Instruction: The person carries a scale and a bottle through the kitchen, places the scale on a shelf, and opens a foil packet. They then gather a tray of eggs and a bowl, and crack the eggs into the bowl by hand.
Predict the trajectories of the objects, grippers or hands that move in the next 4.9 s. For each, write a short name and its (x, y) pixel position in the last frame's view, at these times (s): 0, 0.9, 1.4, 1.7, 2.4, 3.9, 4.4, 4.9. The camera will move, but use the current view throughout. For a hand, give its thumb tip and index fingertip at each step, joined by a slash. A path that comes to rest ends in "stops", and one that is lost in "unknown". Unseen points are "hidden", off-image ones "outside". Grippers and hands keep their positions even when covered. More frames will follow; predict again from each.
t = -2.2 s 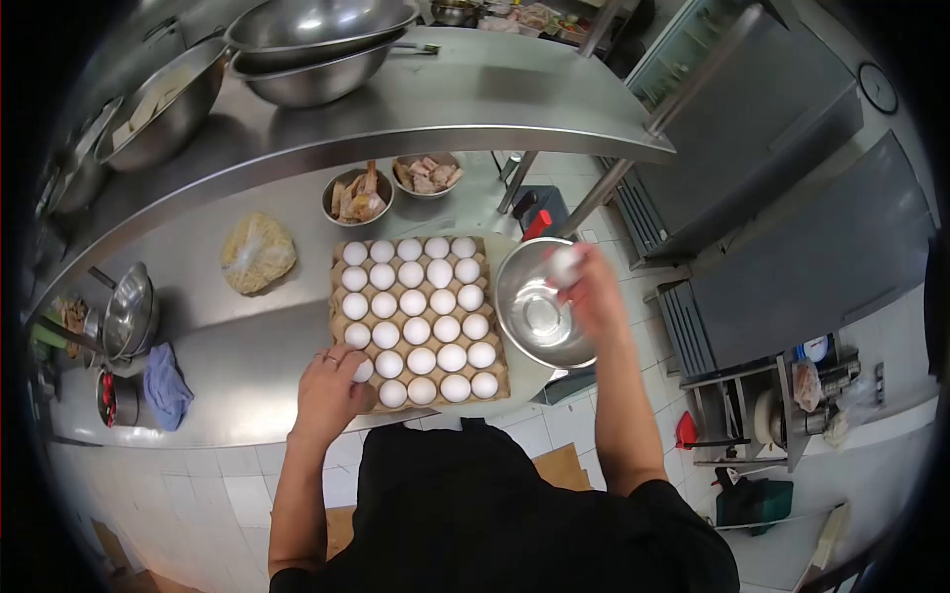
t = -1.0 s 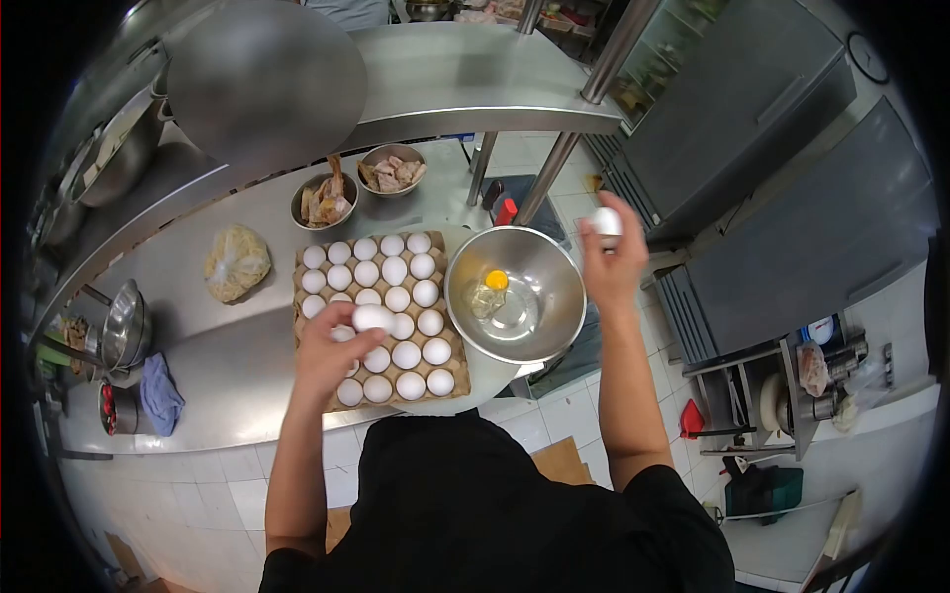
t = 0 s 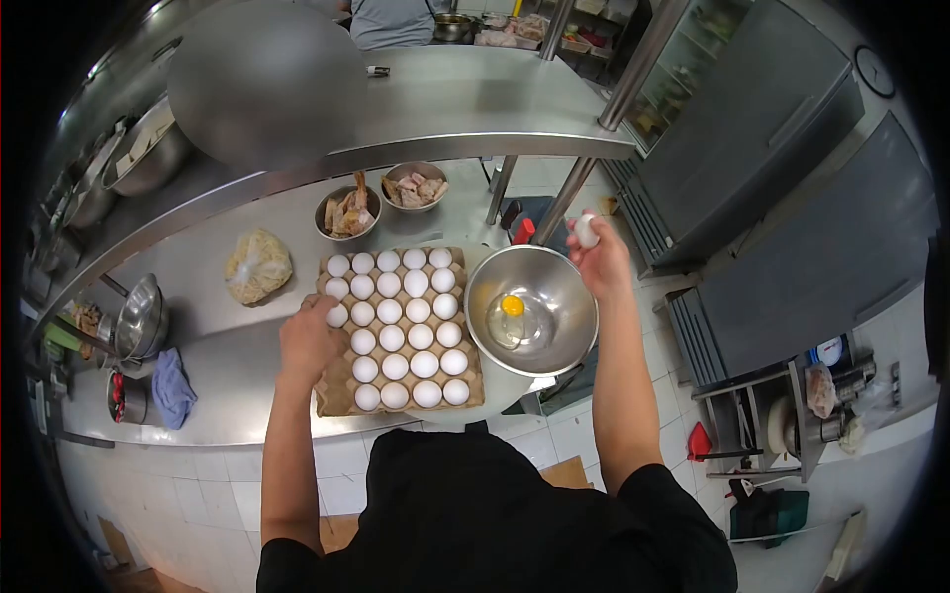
white egg: (586, 230) (518, 285) (510, 288) (511, 288) (514, 302) hidden hidden hidden
white egg: hidden (416, 325) (414, 334) (418, 339) (327, 350) hidden hidden hidden
white egg: (335, 314) (447, 315) (445, 325) (449, 329) (343, 332) (336, 345) stops
left hand: (332, 328)/(333, 300) (451, 326)/(444, 299) (449, 333)/(441, 308) (456, 335)/(446, 312) (357, 334)/(341, 320) (279, 382)/(265, 374) (300, 393)/(291, 388) (297, 394)/(292, 390)
right hand: (596, 212)/(585, 206) (503, 291)/(523, 277) (495, 296)/(518, 278) (496, 299)/(517, 278) (502, 322)/(517, 287) (538, 277)/(532, 269) (513, 301)/(509, 293) (505, 316)/(504, 314)

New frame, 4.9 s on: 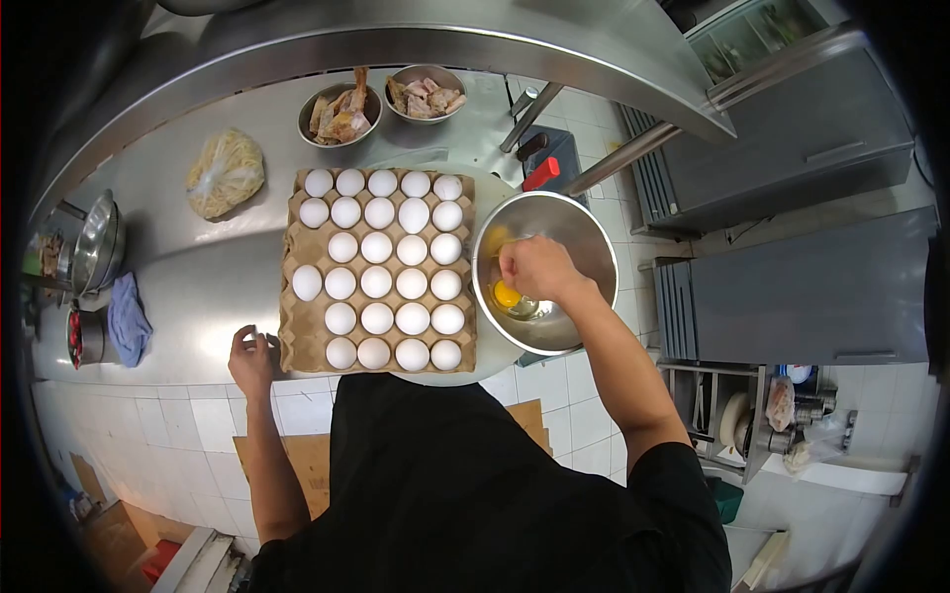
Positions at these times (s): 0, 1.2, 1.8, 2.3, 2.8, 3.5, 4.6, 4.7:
white egg: hidden hidden hidden (432, 325) (622, 178) (542, 245) hidden hidden
white egg: (307, 282) (307, 282) (307, 282) (307, 282) (310, 282) (296, 268) (553, 272) (639, 208)
left hand: (259, 332)/(253, 326) (258, 331)/(252, 327) (253, 330)/(249, 326) (415, 291)/(422, 260) (296, 304)/(307, 262) (297, 292)/(294, 254) (531, 291)/(522, 245) (464, 249)/(451, 199)
right hand: (514, 272)/(513, 269) (562, 260)/(562, 260) (660, 247)/(663, 232) (426, 353)/(423, 283) (651, 166)/(643, 154) (523, 242)/(534, 235) (537, 285)/(550, 242) (637, 197)/(639, 181)

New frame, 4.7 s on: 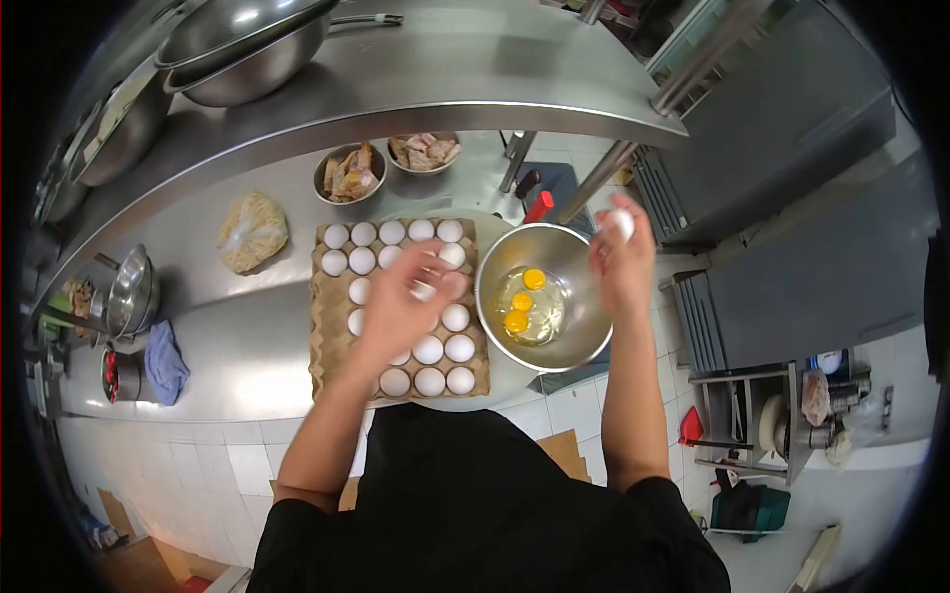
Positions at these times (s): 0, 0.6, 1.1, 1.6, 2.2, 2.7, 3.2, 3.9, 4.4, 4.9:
white egg: (619, 224) (563, 261) (614, 254) hidden hidden hidden hidden hidden hidden hidden
white egg: (334, 262) (328, 259) (444, 274) (605, 228) (569, 258) (666, 268) hidden hidden hidden hidden
white egg: (335, 236) (335, 236) (335, 236) (335, 236) (333, 235) (480, 272) (626, 205) (533, 282) hidden hidden
white egg: (364, 234) (364, 234) (364, 234) (364, 234) (364, 234) (364, 234) (379, 233) (405, 231) (552, 296) (592, 213)
left hand: (458, 281)/(443, 240) (328, 266)/(328, 241) (442, 282)/(436, 254) (488, 262)/(475, 235) (333, 241)/(336, 217) (474, 275)/(467, 239) (414, 226)/(391, 196) (404, 232)/(393, 218) (547, 293)/(544, 282) (367, 253)/(346, 231)
right hand: (607, 213)/(611, 199) (545, 261)/(554, 246) (584, 244)/(614, 217) (591, 226)/(593, 203) (558, 247)/(553, 238) (655, 265)/(678, 238) (638, 189)/(636, 183) (520, 288)/(526, 270) (601, 289)/(613, 239) (597, 187)/(585, 184)

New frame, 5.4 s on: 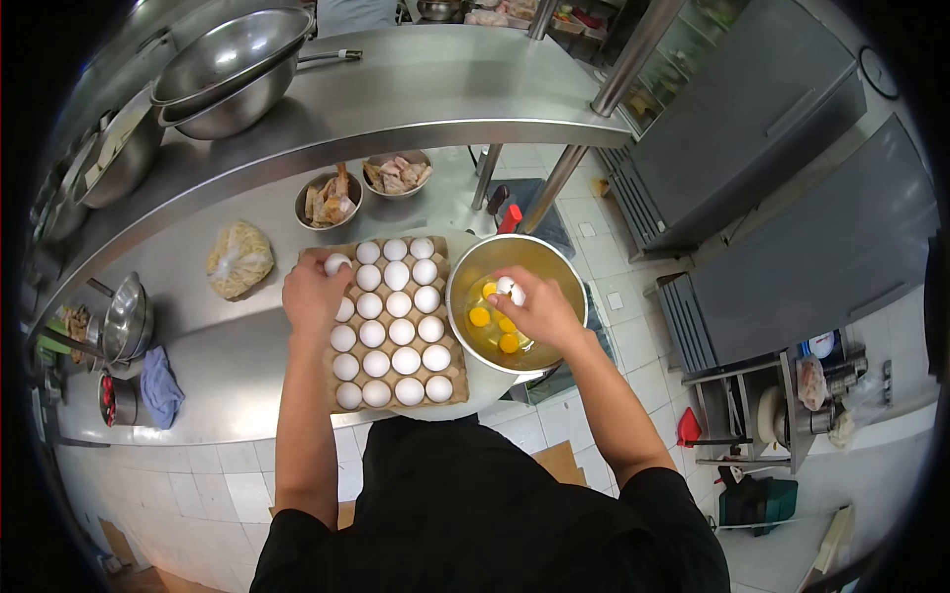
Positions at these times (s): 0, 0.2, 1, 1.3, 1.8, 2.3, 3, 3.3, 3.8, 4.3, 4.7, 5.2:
white egg: (511, 289) (607, 259) hidden hidden hidden hidden hidden hidden hidden hidden hidden hidden
white egg: (337, 265) (401, 264) (448, 293) (464, 297) (552, 246) (565, 234) (504, 278) (518, 258) hidden hidden hidden hidden
white egg: (368, 252) (368, 252) (368, 252) (368, 252) (368, 252) (369, 249) (448, 269) (460, 279) (526, 304) (569, 224) (511, 281) hidden
white egg: (368, 277) (368, 277) (368, 277) (368, 277) (368, 277) (368, 277) (368, 277) (368, 277) (368, 277) (372, 274) (422, 265) (530, 313)
left hand: (346, 266)/(327, 256) (399, 261)/(390, 249) (447, 288)/(441, 275) (464, 292)/(457, 279) (506, 278)/(486, 255) (377, 253)/(358, 245) (449, 271)/(437, 259) (455, 276)/(450, 267) (514, 292)/(503, 283) (378, 277)/(366, 262) (428, 266)/(415, 248) (524, 301)/(512, 270)
right hand: (496, 294)/(499, 274) (576, 254)/(593, 228) (512, 314)/(504, 305) (689, 256)/(685, 237) (535, 254)/(542, 218) (565, 218)/(556, 211) (488, 283)/(505, 272) (500, 266)/(517, 241) (509, 316)/(498, 277) (577, 209)/(567, 202) (500, 288)/(514, 272) (509, 323)/(504, 279)

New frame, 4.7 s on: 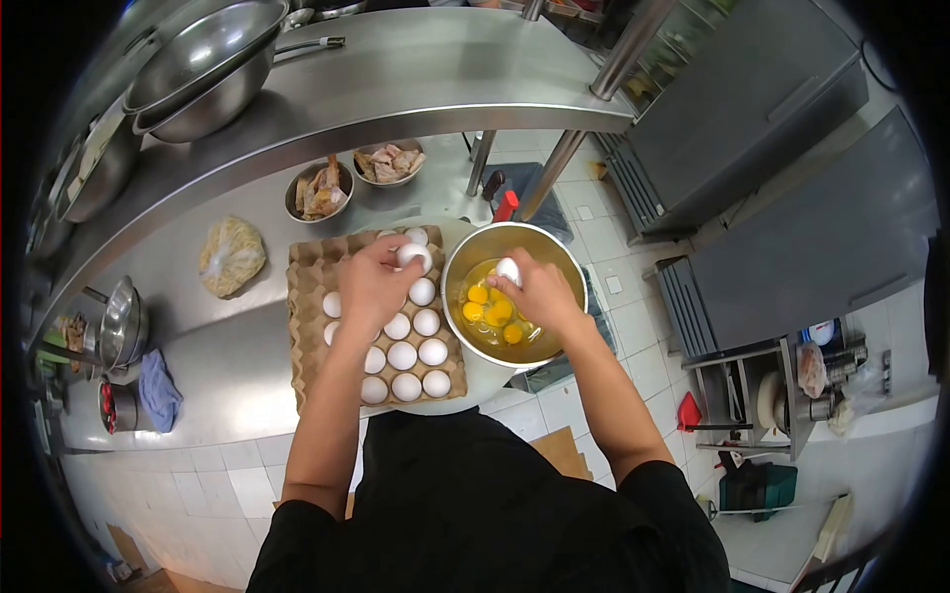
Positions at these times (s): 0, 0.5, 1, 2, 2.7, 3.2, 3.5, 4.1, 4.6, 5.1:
white egg: (414, 258) (526, 308) (570, 210) hidden hidden hidden hidden hidden hidden hidden
white egg: (332, 304) (332, 304) (338, 301) (561, 228) (500, 272) hidden hidden hidden hidden hidden
white egg: (386, 241) (386, 241) (386, 241) (386, 241) (387, 237) (524, 278) (580, 191) (508, 263) hidden hidden
white egg: (416, 236) (416, 236) (416, 236) (416, 236) (416, 236) (416, 236) (420, 238) (436, 231) (539, 285) (569, 207)
left hand: (420, 259)/(407, 240) (521, 295)/(509, 262) (347, 306)/(330, 288) (491, 258)/(474, 231) (393, 240)/(379, 225) (512, 268)/(511, 256) (435, 233)/(410, 211) (444, 231)/(430, 219) (534, 276)/(516, 250) (402, 268)/(389, 255)
right hand: (496, 279)/(511, 262) (506, 318)/(500, 273) (580, 196)/(571, 185) (552, 228)/(551, 208) (495, 279)/(502, 260) (522, 288)/(531, 242) (578, 175)/(582, 165) (491, 268)/(509, 261) (549, 280)/(559, 232) (574, 185)/(563, 180)

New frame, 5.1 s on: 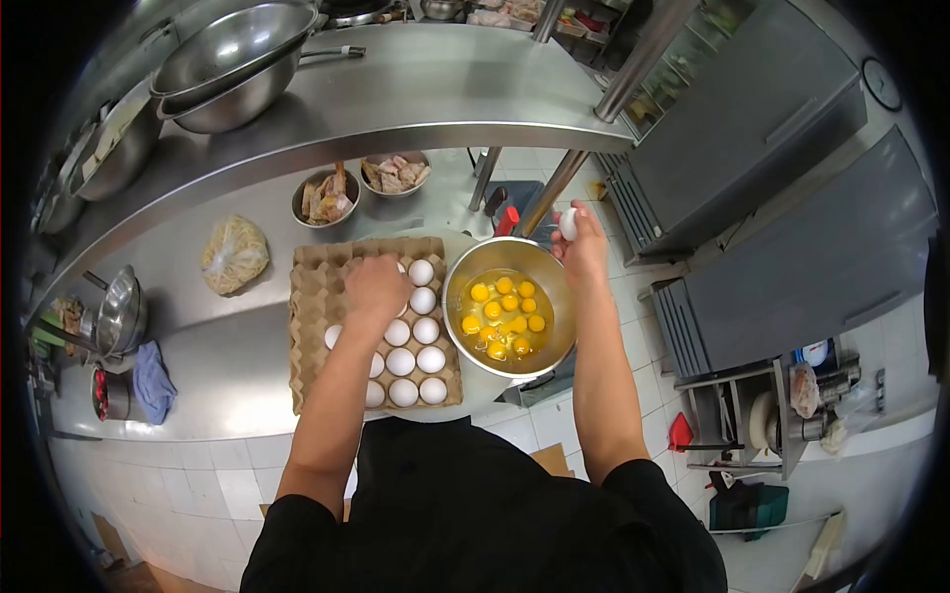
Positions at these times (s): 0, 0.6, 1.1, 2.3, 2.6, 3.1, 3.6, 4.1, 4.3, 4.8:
white egg: (568, 224) (588, 261) hidden hidden hidden hidden hidden hidden hidden hidden
white egg: (398, 268) (468, 271) (586, 215) (499, 282) (556, 255) hidden hidden hidden hidden hidden
white egg: (420, 271) hidden hidden (439, 256) (454, 262) (524, 300) (570, 218) (499, 279) (544, 265) hidden
white egg: (423, 299) (423, 299) (423, 299) (423, 299) (423, 299) (423, 299) (424, 300) (420, 266) (437, 265) (534, 268)
left hand: (405, 276)/(393, 263) (465, 267)/(459, 249) (459, 257)/(439, 238) (435, 252)/(429, 241) (448, 255)/(445, 246) (516, 282)/(511, 274) (414, 312)/(422, 286) (420, 278)/(414, 260) (443, 269)/(438, 245) (519, 292)/(503, 264)
right hand: (574, 203)/(564, 198) (562, 254)/(596, 225) (570, 207)/(576, 191) (487, 285)/(498, 270) (533, 254)/(547, 213) (513, 306)/(522, 253) (578, 203)/(570, 193) (487, 289)/(506, 274) (528, 263)/(551, 232) (520, 273)/(524, 236)

